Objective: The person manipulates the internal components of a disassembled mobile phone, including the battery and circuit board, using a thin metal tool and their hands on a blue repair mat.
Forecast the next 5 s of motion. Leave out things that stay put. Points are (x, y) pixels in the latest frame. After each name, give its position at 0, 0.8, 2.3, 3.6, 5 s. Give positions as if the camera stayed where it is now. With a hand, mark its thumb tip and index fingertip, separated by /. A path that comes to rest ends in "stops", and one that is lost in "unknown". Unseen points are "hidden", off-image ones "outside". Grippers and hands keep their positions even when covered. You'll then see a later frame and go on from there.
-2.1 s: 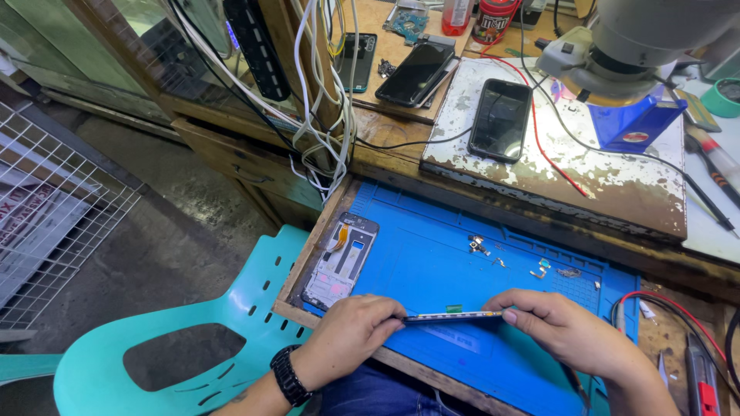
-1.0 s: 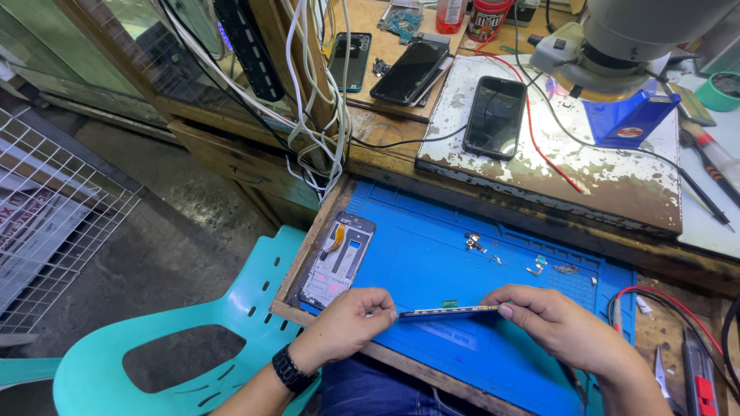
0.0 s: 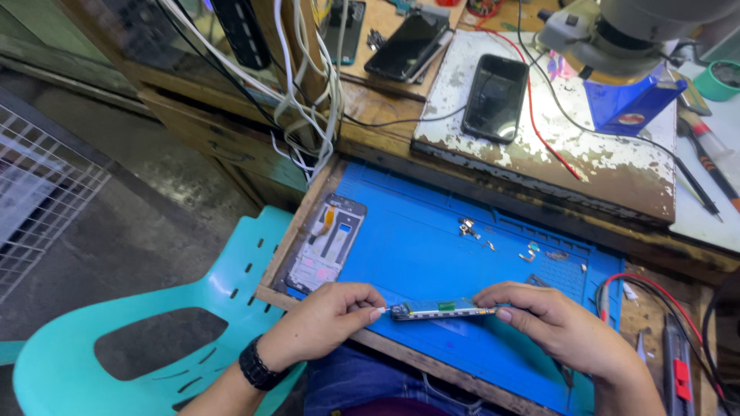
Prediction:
opened phone with exposed battery: (443, 311) (445, 326) stops
white charging cable plug: (382, 310) (374, 325) (372, 330) (385, 335) hidden
left hand: (379, 314)/(379, 314) (374, 331)/(378, 323) (376, 337)/(374, 329) (370, 342)/(373, 342) (373, 351)/(380, 345)
right hand: (498, 314)/(480, 306) (500, 360)/(481, 335) stops

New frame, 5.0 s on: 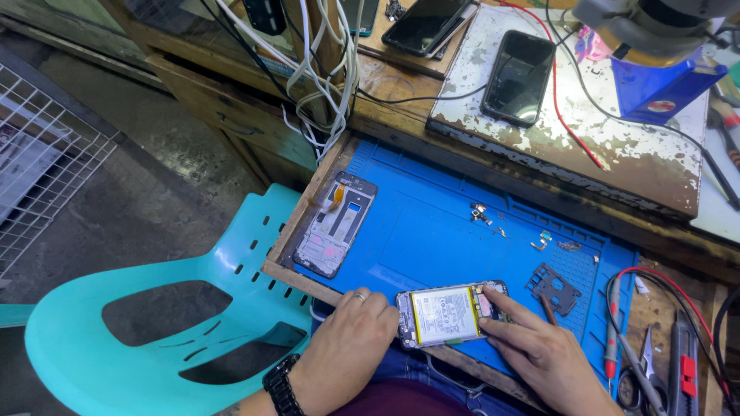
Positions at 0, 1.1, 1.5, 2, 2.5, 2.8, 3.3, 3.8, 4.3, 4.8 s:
opened phone with exposed battery: (452, 314) (448, 309) (445, 288) stops
left hand: (378, 335)/(386, 329) (396, 340)/(396, 314) (398, 309)/(392, 300) (394, 304)/(393, 288) (394, 308)/(397, 290) (394, 308)/(396, 292) (393, 311)/(392, 291) (394, 314)/(389, 290) stops
right hand: (499, 347)/(485, 322) (498, 331)/(485, 304) (486, 289)/(478, 278) (489, 276)/(476, 272) (489, 279)/(477, 278) stops

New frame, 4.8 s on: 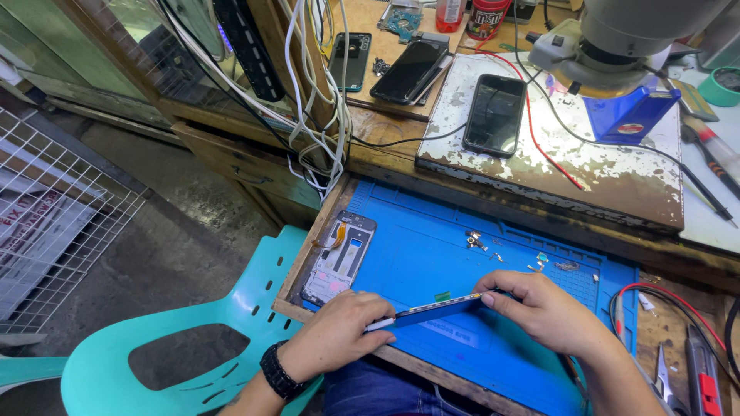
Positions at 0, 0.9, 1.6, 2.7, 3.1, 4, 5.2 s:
opened phone with exposed battery: (438, 310) (442, 311) (445, 322) (450, 341) (450, 342) (445, 339) (440, 337)
left hand: (392, 340)/(391, 319) (398, 337)/(395, 325) (398, 346)/(391, 337) (393, 358)/(381, 351) (380, 353)/(384, 350) (377, 351)/(380, 348) (372, 353)/(382, 337)
right hand: (484, 299)/(477, 300) (485, 305)/(475, 305) (493, 323)/(476, 310) (489, 372)/(479, 347) (492, 374)/(477, 347) (487, 372)/(481, 350) (500, 279)/(493, 264)

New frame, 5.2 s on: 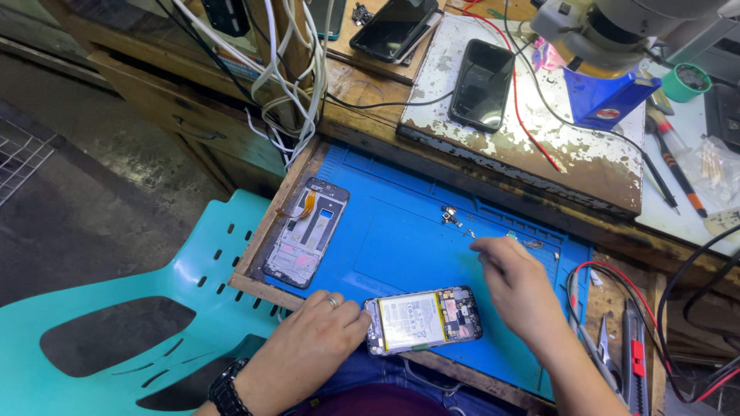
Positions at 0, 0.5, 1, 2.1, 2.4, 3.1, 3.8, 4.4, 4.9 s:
thin metal tweezers: hidden hidden (457, 274) (434, 318) (437, 326) (436, 324) (407, 322) (400, 322) (399, 335)
left hand: (351, 339)/(362, 321) (351, 337)/(360, 325) (360, 350)/(370, 313) (369, 324)/(377, 327) (378, 335)/(388, 340) (381, 341)/(390, 343) (365, 336)/(377, 325) (351, 351)/(373, 327) (352, 349)/(374, 324)
right hand: (482, 260)/(476, 245) (443, 239)/(447, 233) (437, 278)/(439, 281) (453, 306)/(453, 276) (479, 319)/(493, 316) (471, 320)/(485, 307) (402, 329)/(410, 302) (392, 330)/(396, 306) (381, 336)/(388, 315)

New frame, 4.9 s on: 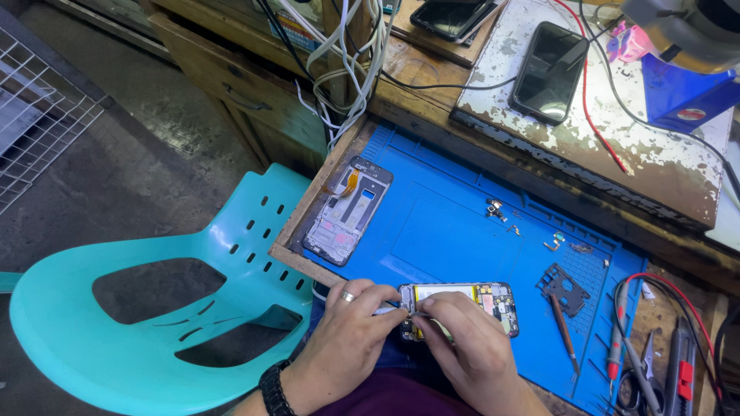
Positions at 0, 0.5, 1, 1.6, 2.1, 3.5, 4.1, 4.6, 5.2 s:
left hand: (384, 331)/(408, 310) (392, 334)/(408, 304) (380, 321)/(386, 304) (381, 323)/(386, 304) stops
right hand: (416, 322)/(429, 302) (421, 329)/(420, 307) (429, 329)/(418, 309) (422, 329)/(413, 311) (417, 326)/(417, 315) (422, 320)/(417, 307) (417, 317)/(423, 309) (411, 326)/(417, 314) (424, 320)/(435, 308)

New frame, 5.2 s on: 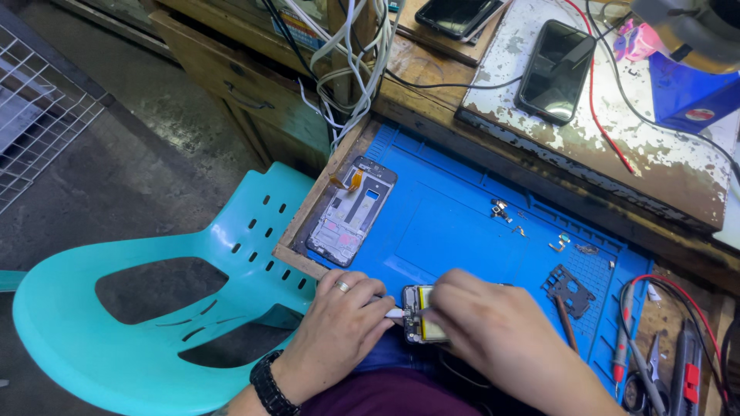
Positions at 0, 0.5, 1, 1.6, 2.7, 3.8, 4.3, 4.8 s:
opened phone with exposed battery: (459, 313) (462, 311) (464, 313) (466, 292) (481, 292) (470, 301) stops
thin metal tweezers: hidden (544, 295) (557, 295) (555, 286) (550, 267) (543, 277) stops
left hand: (390, 326)/(393, 303) (405, 350)/(413, 322) (406, 356)/(411, 296) (416, 310)/(404, 295) (449, 315)/(445, 286) (399, 322)/(395, 303) (401, 315)/(390, 310) (403, 315)/(393, 311)
right hand: (429, 324)/(439, 312) (529, 298)/(537, 276) (529, 316)/(517, 293) (523, 305)/(520, 285) (525, 300)/(515, 289) (519, 320)/(509, 305) (521, 324)/(509, 305) (522, 326)/(508, 308)

